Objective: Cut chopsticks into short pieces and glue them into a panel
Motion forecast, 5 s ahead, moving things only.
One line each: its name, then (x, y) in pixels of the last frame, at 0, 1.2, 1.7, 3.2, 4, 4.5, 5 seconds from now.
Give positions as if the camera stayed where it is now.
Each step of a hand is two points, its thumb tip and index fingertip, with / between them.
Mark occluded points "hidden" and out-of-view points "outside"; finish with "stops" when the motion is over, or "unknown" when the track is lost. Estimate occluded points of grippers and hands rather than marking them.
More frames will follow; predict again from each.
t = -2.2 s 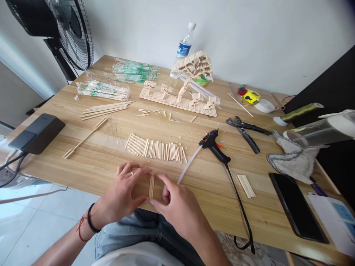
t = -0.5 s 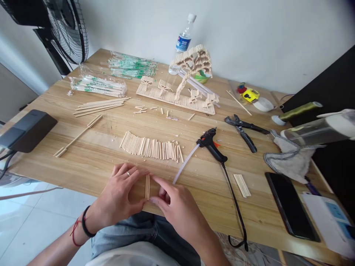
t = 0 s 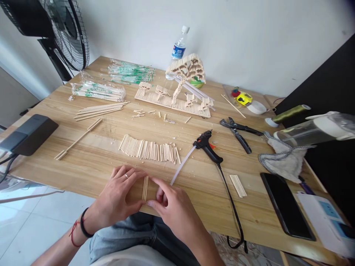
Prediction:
black hot glue gun: (206, 144) (212, 140) (205, 171) (178, 196) (179, 195) stops
small panel of glued chopstick pieces: (145, 188) (136, 182) (133, 174) (138, 178) stops
left hand: (143, 197)/(149, 175) (135, 194)/(134, 169) (126, 187)/(131, 163) (133, 193)/(134, 165) (134, 193)/(136, 165) (134, 195)/(135, 166) (133, 196)/(135, 168)
right hand: (151, 202)/(147, 179) (214, 148)/(214, 142) (195, 173)/(187, 176) (173, 201)/(169, 211) unknown

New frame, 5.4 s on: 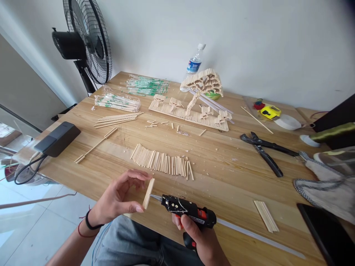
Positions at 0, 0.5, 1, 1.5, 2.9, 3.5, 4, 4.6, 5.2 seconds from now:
black hot glue gun: (191, 213) (193, 211) (193, 211) (194, 210) (234, 172) stops
small panel of glued chopstick pieces: (149, 194) (148, 196) (149, 197) (149, 199) (125, 185) (120, 183) (120, 182) (130, 194) (140, 200)
short chopstick piece: hidden hidden hidden hidden hidden hidden (131, 153) (143, 195) (144, 203)
left hand: (142, 211)/(145, 180) (142, 215)/(146, 182) (141, 217)/(146, 184) (141, 218)/(146, 185) (121, 198)/(123, 176) (117, 195)/(120, 174) (116, 196)/(120, 174) (127, 206)/(128, 181) (137, 212)/(140, 189)
right hand: (183, 213)/(182, 229) (183, 211)/(183, 228) (184, 209)/(182, 227) (185, 208)/(183, 226) (242, 170)/(243, 170) (135, 155)/(134, 149) (131, 158)/(127, 143) (145, 205)/(146, 174) (147, 215)/(151, 181)

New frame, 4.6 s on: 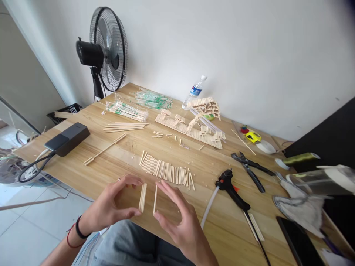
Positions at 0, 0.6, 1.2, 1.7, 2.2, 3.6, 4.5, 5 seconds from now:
small panel of glued chopstick pieces: (143, 198) (150, 205) (151, 207) (151, 206) (151, 206) (150, 203) (150, 202) (156, 199)
short chopstick piece: (155, 199) (155, 208) (153, 209) (153, 208) (153, 207) (152, 204) hidden hidden
left hand: (140, 210)/(142, 185) (147, 216)/(152, 194) (148, 219)/(153, 196) (147, 218)/(153, 195) (147, 216)/(152, 196) (148, 211)/(155, 193) (146, 212)/(151, 188) (151, 210)/(156, 186)
right hand: (156, 210)/(159, 180) (156, 220)/(164, 187) (154, 220)/(162, 188) (154, 219)/(161, 188) (157, 219)/(161, 190) (154, 216)/(152, 188) (183, 200)/(180, 206) (183, 199)/(185, 204)

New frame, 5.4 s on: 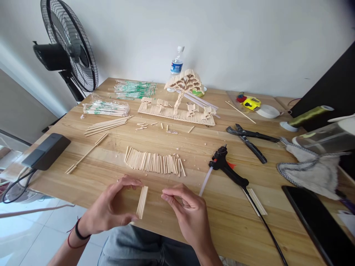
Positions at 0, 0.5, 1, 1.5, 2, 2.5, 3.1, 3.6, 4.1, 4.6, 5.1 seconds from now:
black hot glue gun: (224, 163) (224, 163) (224, 163) (224, 163) (224, 163) (224, 163) (224, 163) (224, 163) (222, 162) (250, 160) (189, 198)
small panel of glued chopstick pieces: (142, 202) (145, 206) (144, 205) (144, 205) (142, 198) (141, 198) (141, 200) (141, 198) (141, 197) (140, 197) (135, 182)
left hand: (137, 216)/(140, 186) (140, 224)/(144, 191) (138, 223)/(143, 189) (140, 221)/(143, 188) (139, 212)/(141, 186) (137, 213)/(140, 185) (136, 213)/(140, 185) (136, 211)/(140, 185) (137, 211)/(140, 184) (138, 212)/(140, 184) (131, 195)/(132, 170)
right hand: (164, 193)/(162, 195) (164, 193)/(156, 186) (158, 196)/(149, 188) (188, 188)/(182, 190) (200, 181)/(196, 183) (147, 199)/(144, 204) (267, 182)/(245, 180) (288, 189)/(278, 180) (230, 172)/(233, 162) (247, 159)/(237, 158) (174, 199)/(173, 211)

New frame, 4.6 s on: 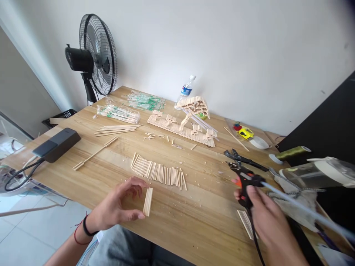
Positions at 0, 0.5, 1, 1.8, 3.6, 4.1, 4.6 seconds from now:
black hot glue gun: (248, 183) (195, 209) (185, 217) (183, 221) hidden (183, 216) (184, 215)
small panel of glued chopstick pieces: (148, 202) (144, 187) (147, 188) (147, 191) (147, 194) (147, 195) (148, 197)
left hand: (145, 216)/(148, 189) (141, 198)/(143, 175) (143, 200)/(145, 177) (142, 203)/(145, 181) (141, 207)/(146, 185) (141, 210)/(146, 188) (141, 211)/(146, 192)
right hand: (246, 181)/(235, 179) (181, 208)/(176, 220) (175, 219)/(171, 229) (171, 223)/(171, 235) unknown

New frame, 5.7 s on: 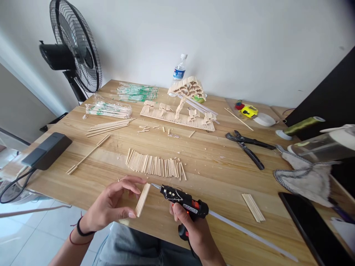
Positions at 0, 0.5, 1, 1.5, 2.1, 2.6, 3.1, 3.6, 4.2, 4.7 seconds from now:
black hot glue gun: (186, 204) (228, 176) (220, 175) (223, 172) stops
small panel of glued chopstick pieces: (143, 199) (142, 201) (141, 203) (139, 214) (143, 209) (151, 205) (152, 203) (154, 204) stops
short chopstick piece: hidden hidden hidden (128, 157) (134, 151) (169, 198) (160, 205) stops
left hand: (135, 215)/(138, 196) (134, 216)/(137, 197) (135, 219)/(139, 200) (135, 240)/(142, 207) (143, 230)/(145, 202) (145, 219)/(149, 183) (148, 216)/(144, 173) (150, 219)/(149, 179) (150, 220)/(151, 183) (151, 220)/(152, 184)
right hand: (175, 202)/(178, 220) (214, 180)/(224, 180) (210, 165)/(209, 168) (127, 166)/(124, 151) (134, 159)/(132, 142) (170, 208)/(171, 186) (160, 218)/(162, 196) (158, 218)/(162, 195) (157, 219)/(161, 194) (156, 220)/(159, 195)

